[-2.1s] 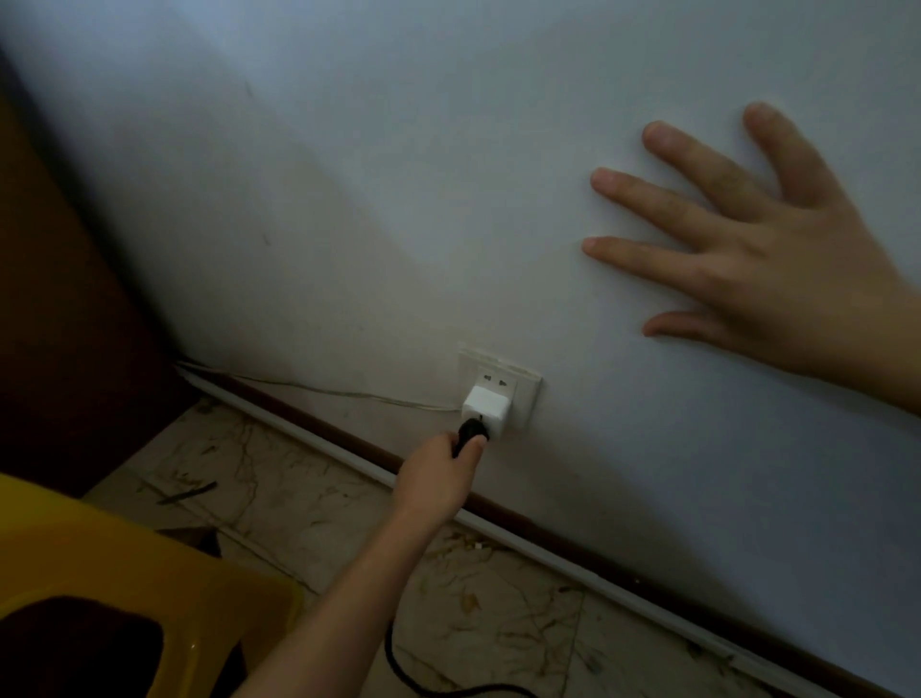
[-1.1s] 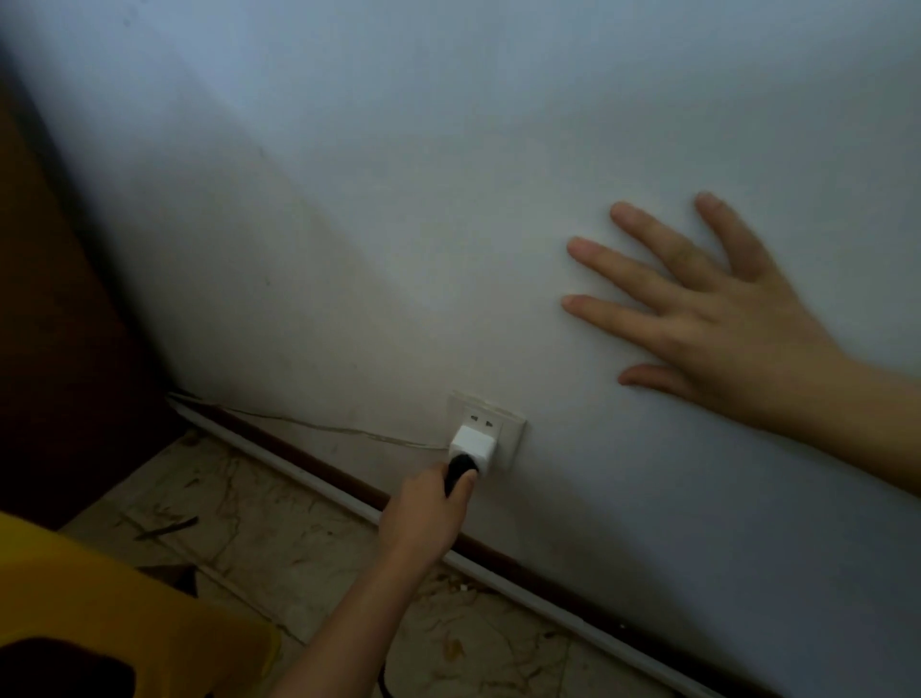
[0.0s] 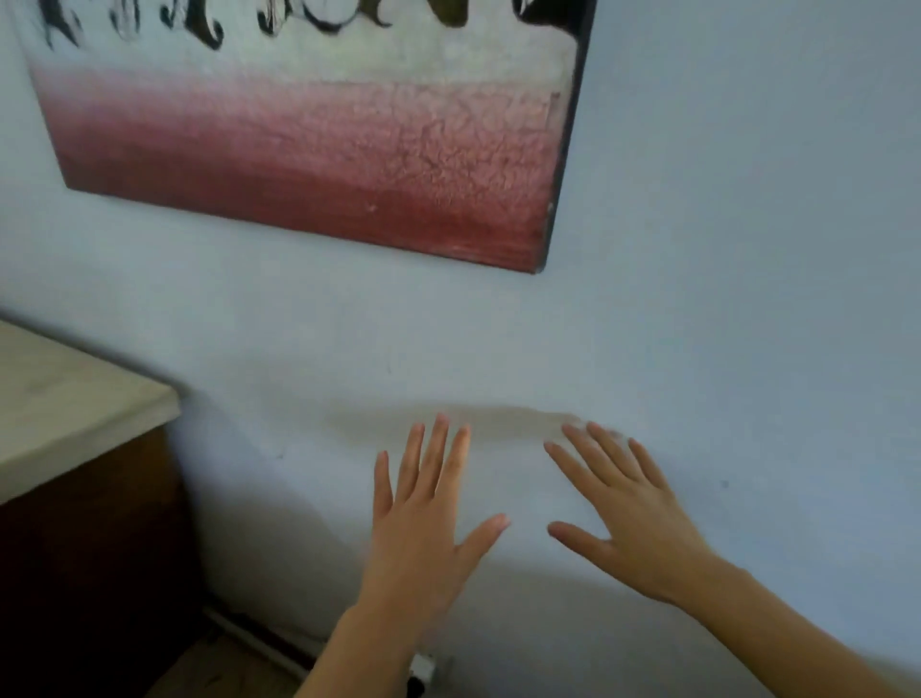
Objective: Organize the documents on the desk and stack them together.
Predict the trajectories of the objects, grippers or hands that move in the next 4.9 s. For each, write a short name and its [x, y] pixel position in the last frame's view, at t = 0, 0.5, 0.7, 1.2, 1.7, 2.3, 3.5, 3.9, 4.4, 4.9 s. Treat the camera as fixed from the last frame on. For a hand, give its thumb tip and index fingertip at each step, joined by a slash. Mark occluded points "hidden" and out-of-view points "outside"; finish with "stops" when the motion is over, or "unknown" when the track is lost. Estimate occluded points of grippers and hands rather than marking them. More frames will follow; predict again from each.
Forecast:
left hand: [505, 510]/[455, 424] outside unknown
right hand: [551, 522]/[554, 432] outside unknown

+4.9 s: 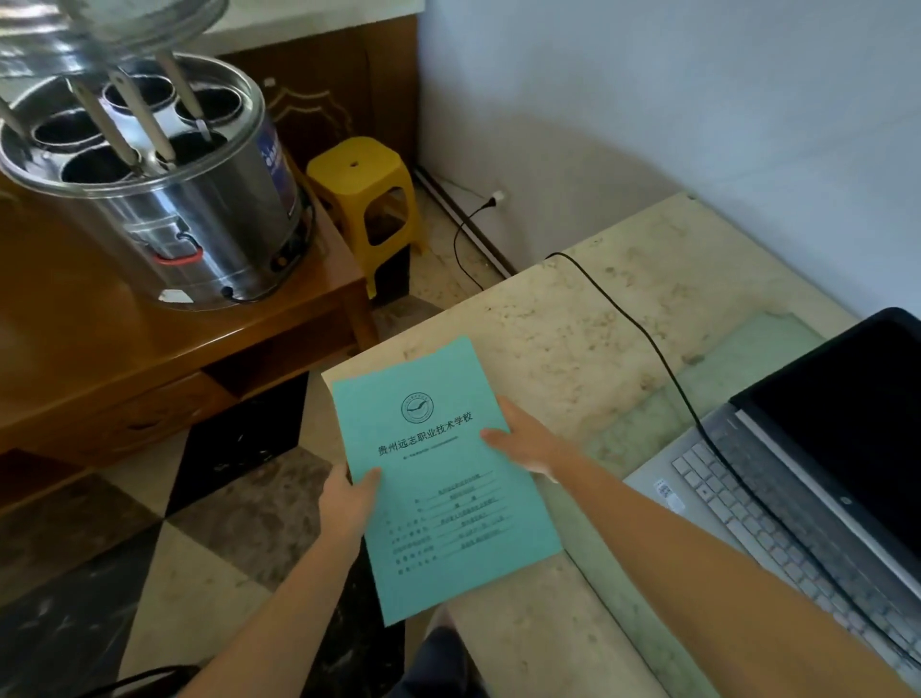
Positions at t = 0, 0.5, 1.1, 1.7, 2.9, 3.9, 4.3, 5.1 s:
teal booklet: [439, 475] [528, 389] outside outside outside stops
left hand: [374, 469]/[366, 465] [457, 339]/[460, 333] [918, 653]/[905, 641] outside outside outside outside outside
right hand: [481, 426]/[479, 402] [608, 374]/[613, 349] outside outside outside outside outside outside

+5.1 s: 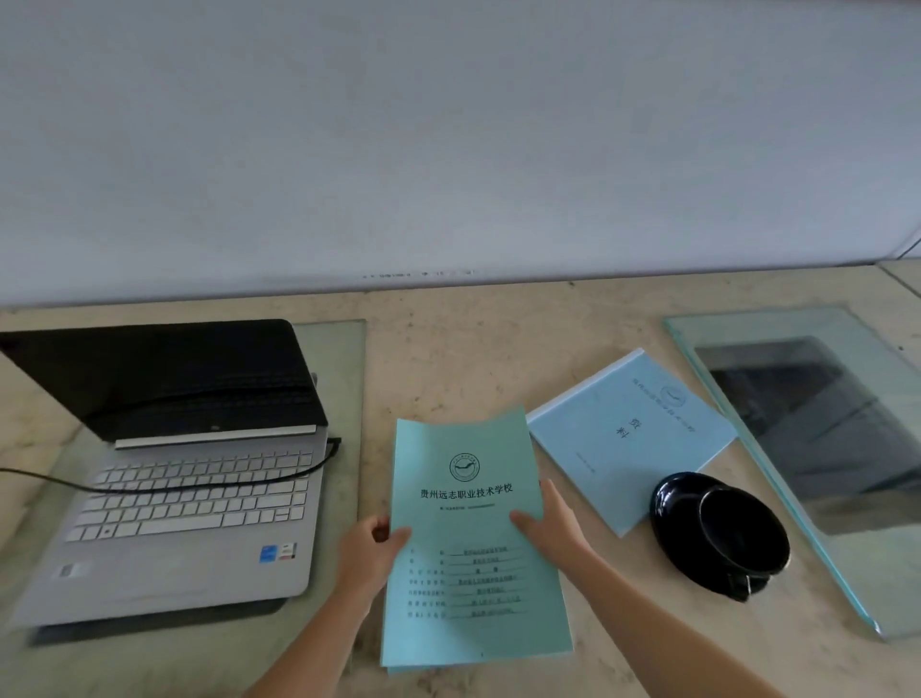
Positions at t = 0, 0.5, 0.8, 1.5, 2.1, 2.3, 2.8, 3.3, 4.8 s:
light blue booklet with white spine: [630, 436] [630, 436] [630, 436] [630, 436] [627, 430] [627, 430] [618, 413] [585, 351] [464, 543]
left hand: [410, 531]/[407, 531] [400, 540]/[395, 540] [393, 547]/[395, 534] [390, 519]/[385, 508] [553, 416]/[537, 399] [564, 414]/[548, 403] [563, 397]/[543, 391] [539, 349]/[539, 341] [401, 597]/[399, 602]
right hand: [512, 514]/[523, 492] [525, 512]/[526, 507] [536, 515]/[537, 502] [585, 503]/[579, 495] [619, 509]/[638, 500] [609, 499]/[632, 491] [613, 484]/[640, 476] [589, 423]/[587, 429] [523, 547]/[526, 529]

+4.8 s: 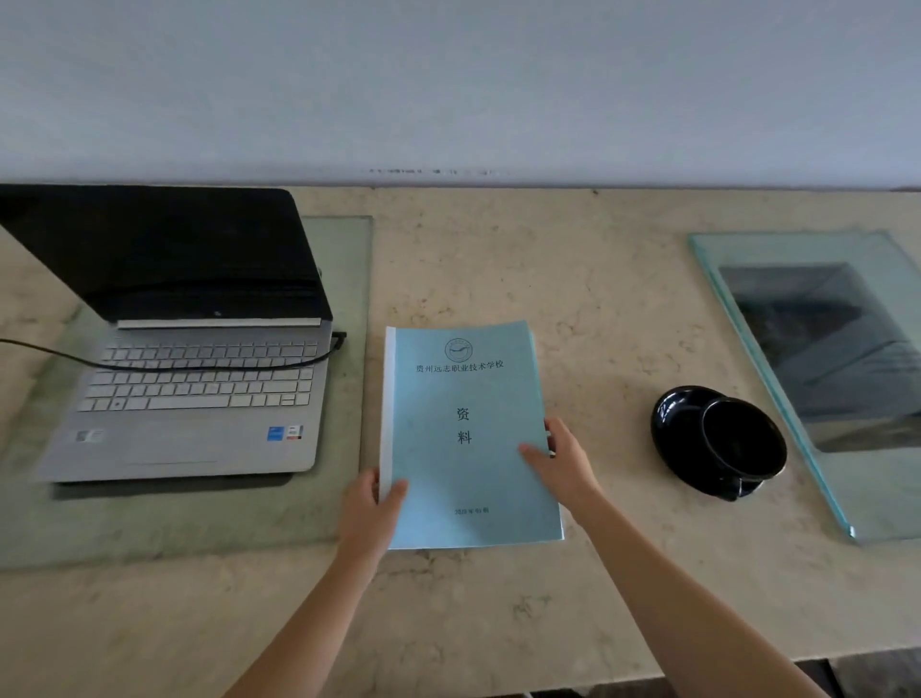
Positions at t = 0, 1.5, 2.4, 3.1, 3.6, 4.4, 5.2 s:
teal booklet: hidden [499, 178] [469, 238] hidden hidden hidden hidden
teal booklet: hidden [499, 182] [468, 249] hidden hidden hidden hidden
light blue booklet with white spine: [466, 436] [489, 318] [466, 341] [457, 295] [441, 241] [434, 219] [433, 223]
left hand: [403, 479]/[401, 484] [433, 340]/[424, 300] [399, 365]/[409, 332] [422, 295]/[412, 290] [394, 241]/[397, 236] [391, 200]/[388, 213] [428, 210]/[406, 169]
right hand: [523, 444]/[528, 429] [538, 338]/[546, 304] [519, 373]/[505, 336] [496, 310]/[497, 297] [473, 243]/[477, 243] [487, 229]/[468, 216] [471, 217]/[486, 193]

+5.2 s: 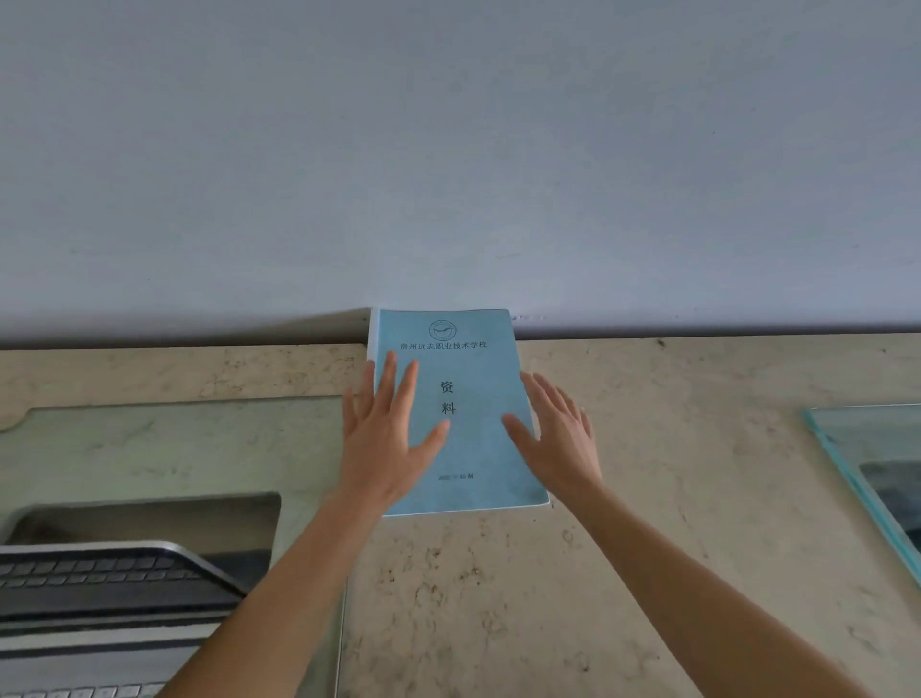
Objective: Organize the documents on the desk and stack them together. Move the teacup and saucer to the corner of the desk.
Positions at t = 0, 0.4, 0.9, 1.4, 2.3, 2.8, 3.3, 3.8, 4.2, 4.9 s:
left hand: [443, 416]/[411, 354] [589, 592]/[548, 459] outside outside outside outside outside outside outside outside
right hand: [506, 414]/[524, 371] [610, 557]/[650, 465] outside outside outside outside outside outside outside outside

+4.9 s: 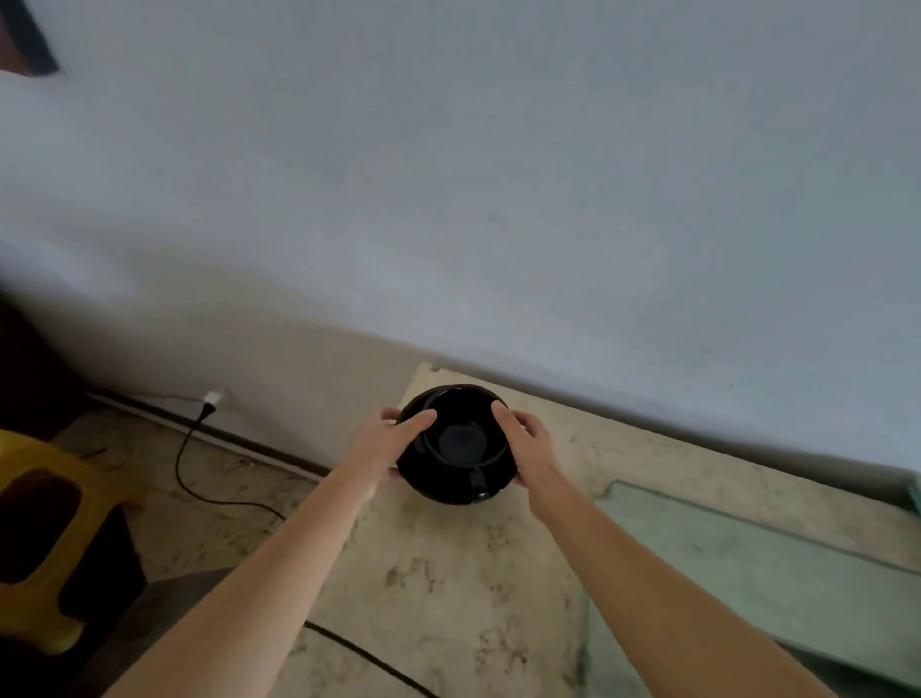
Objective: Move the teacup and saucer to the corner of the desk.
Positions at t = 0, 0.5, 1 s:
black teacup and saucer: [458, 443] [452, 404] [460, 394]
left hand: [433, 413]/[413, 417] [429, 370]/[422, 382] [440, 359]/[434, 377]
right hand: [493, 403]/[497, 415] [484, 368]/[481, 385] [495, 361]/[490, 393]

